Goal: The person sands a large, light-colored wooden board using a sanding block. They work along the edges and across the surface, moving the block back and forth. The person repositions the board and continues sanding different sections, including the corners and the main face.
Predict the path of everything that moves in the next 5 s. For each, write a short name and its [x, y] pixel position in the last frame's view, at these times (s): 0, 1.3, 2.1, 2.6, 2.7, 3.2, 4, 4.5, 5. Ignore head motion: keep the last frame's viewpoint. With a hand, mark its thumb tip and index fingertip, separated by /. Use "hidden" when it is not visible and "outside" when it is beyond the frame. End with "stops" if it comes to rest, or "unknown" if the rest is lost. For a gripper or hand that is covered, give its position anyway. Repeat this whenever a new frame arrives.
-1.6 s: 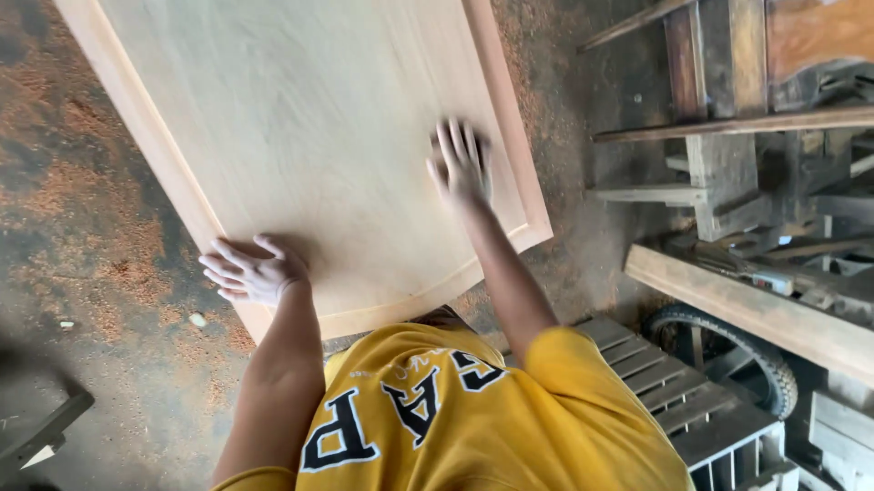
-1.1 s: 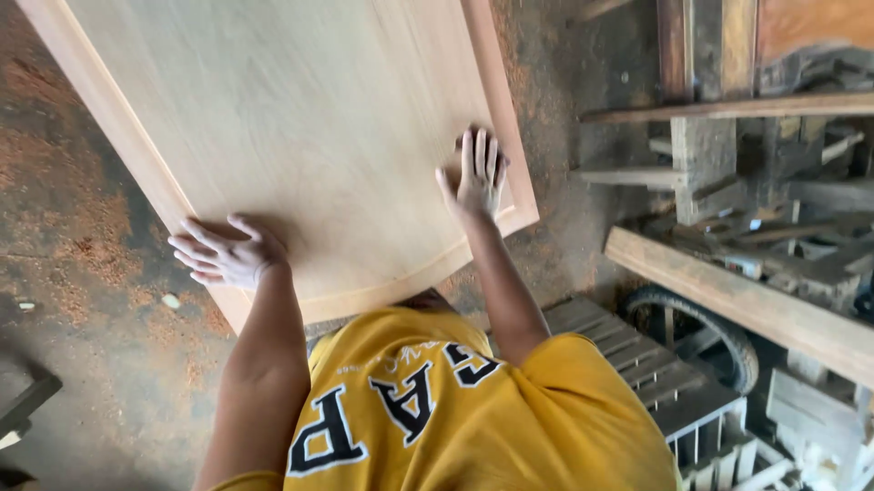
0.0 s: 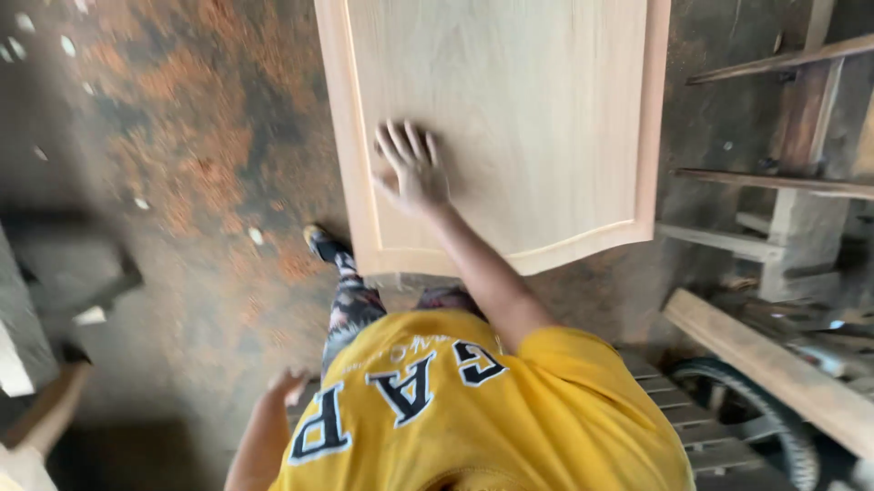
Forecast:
small dark sanding block: [408, 145] outside outside outside [401, 2] outside [450, 60] outside outside
left hand: [322, 363]/[290, 356] [166, 173]/[152, 167] [155, 57]/[147, 48] [166, 98]/[161, 94] [167, 103]/[157, 99] [167, 102]/[161, 96] outside outside outside
right hand: [371, 177]/[376, 130] outside outside outside [359, 8]/outside outside [403, 61]/[439, 39] outside outside

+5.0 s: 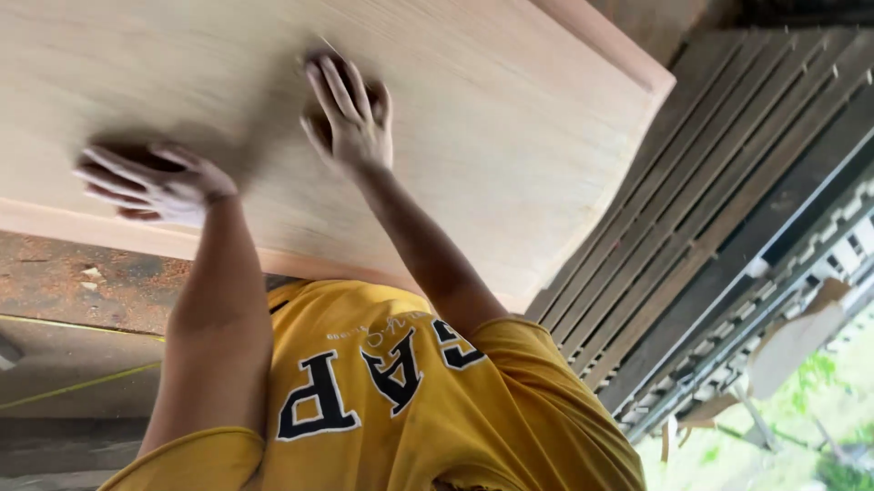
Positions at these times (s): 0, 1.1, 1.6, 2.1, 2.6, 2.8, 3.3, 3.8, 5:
small dark sanding block: [343, 85] [425, 106] [355, 206] [230, 221] [106, 163] [314, 241] [176, 171] [28, 122] [194, 59]
left hand: [150, 146]/[93, 154] [224, 144]/[184, 113] outside [128, 329]/[118, 324] [155, 314]/[145, 305] [180, 326]/[173, 321] [183, 339]/[178, 333] [179, 343]/[177, 337] [75, 103]/outside
right hand: [317, 121]/[326, 73] [383, 120]/[429, 86] [334, 212]/[340, 186] [194, 249]/[181, 206] [102, 225]/[67, 177] [273, 270]/[266, 232] [162, 209]/[130, 178] [44, 166]/outside [174, 93]/[161, 33]

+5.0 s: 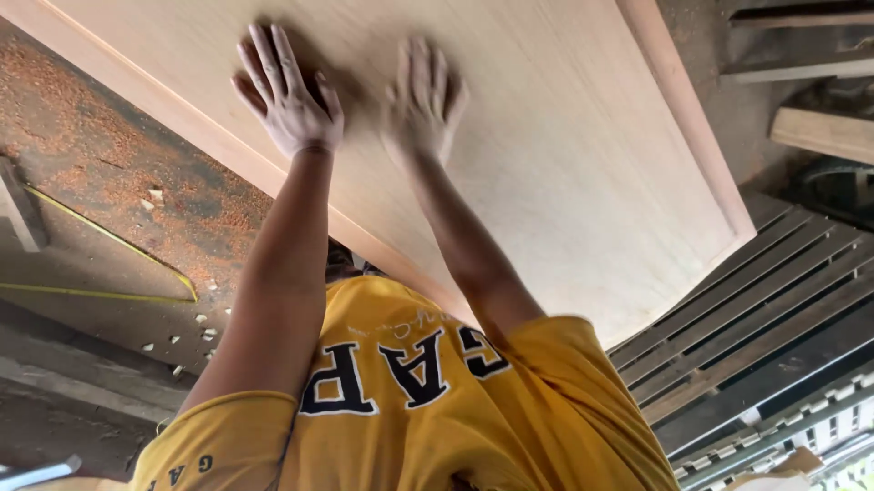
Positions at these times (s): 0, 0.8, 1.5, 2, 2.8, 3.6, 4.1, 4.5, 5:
small dark sanding block: [426, 79] [436, 28] outside [671, 157] [375, 51] outside outside [343, 151] outside
left hand: [320, 76]/[272, 33] [323, 86]/[269, 30] [322, 69]/[280, 21] [331, 71]/[290, 26] [181, 103]/[158, 51] [130, 261]/[133, 260] [119, 229]/[115, 223] [125, 223]/[123, 222] [106, 214]/[103, 212]
right hand: [396, 97]/[412, 51] [394, 30]/outside outside [678, 173]/[688, 155] [334, 50]/[350, 6] outside outside [305, 144]/[313, 104] outside

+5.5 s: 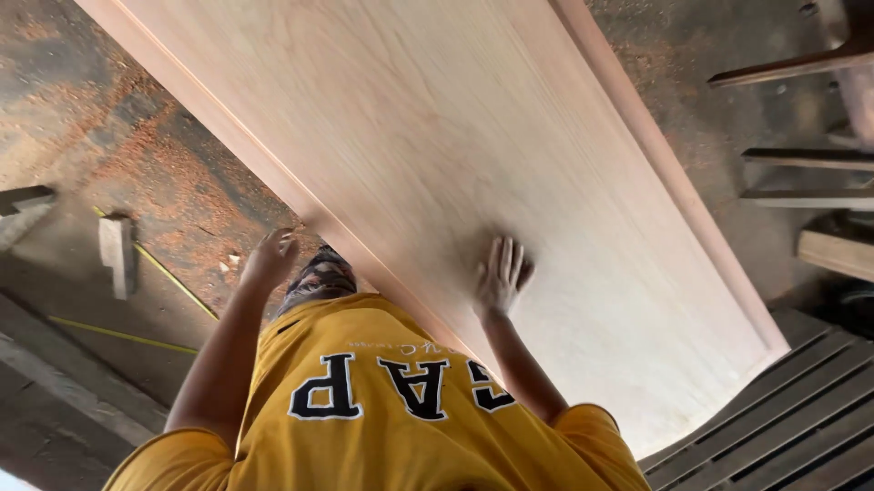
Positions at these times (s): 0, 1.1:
small dark sanding block: [508, 265] [452, 200]
left hand: [296, 244]/[290, 232] [334, 279]/[329, 262]
right hand: [478, 261]/[491, 234] [422, 213]/[434, 181]

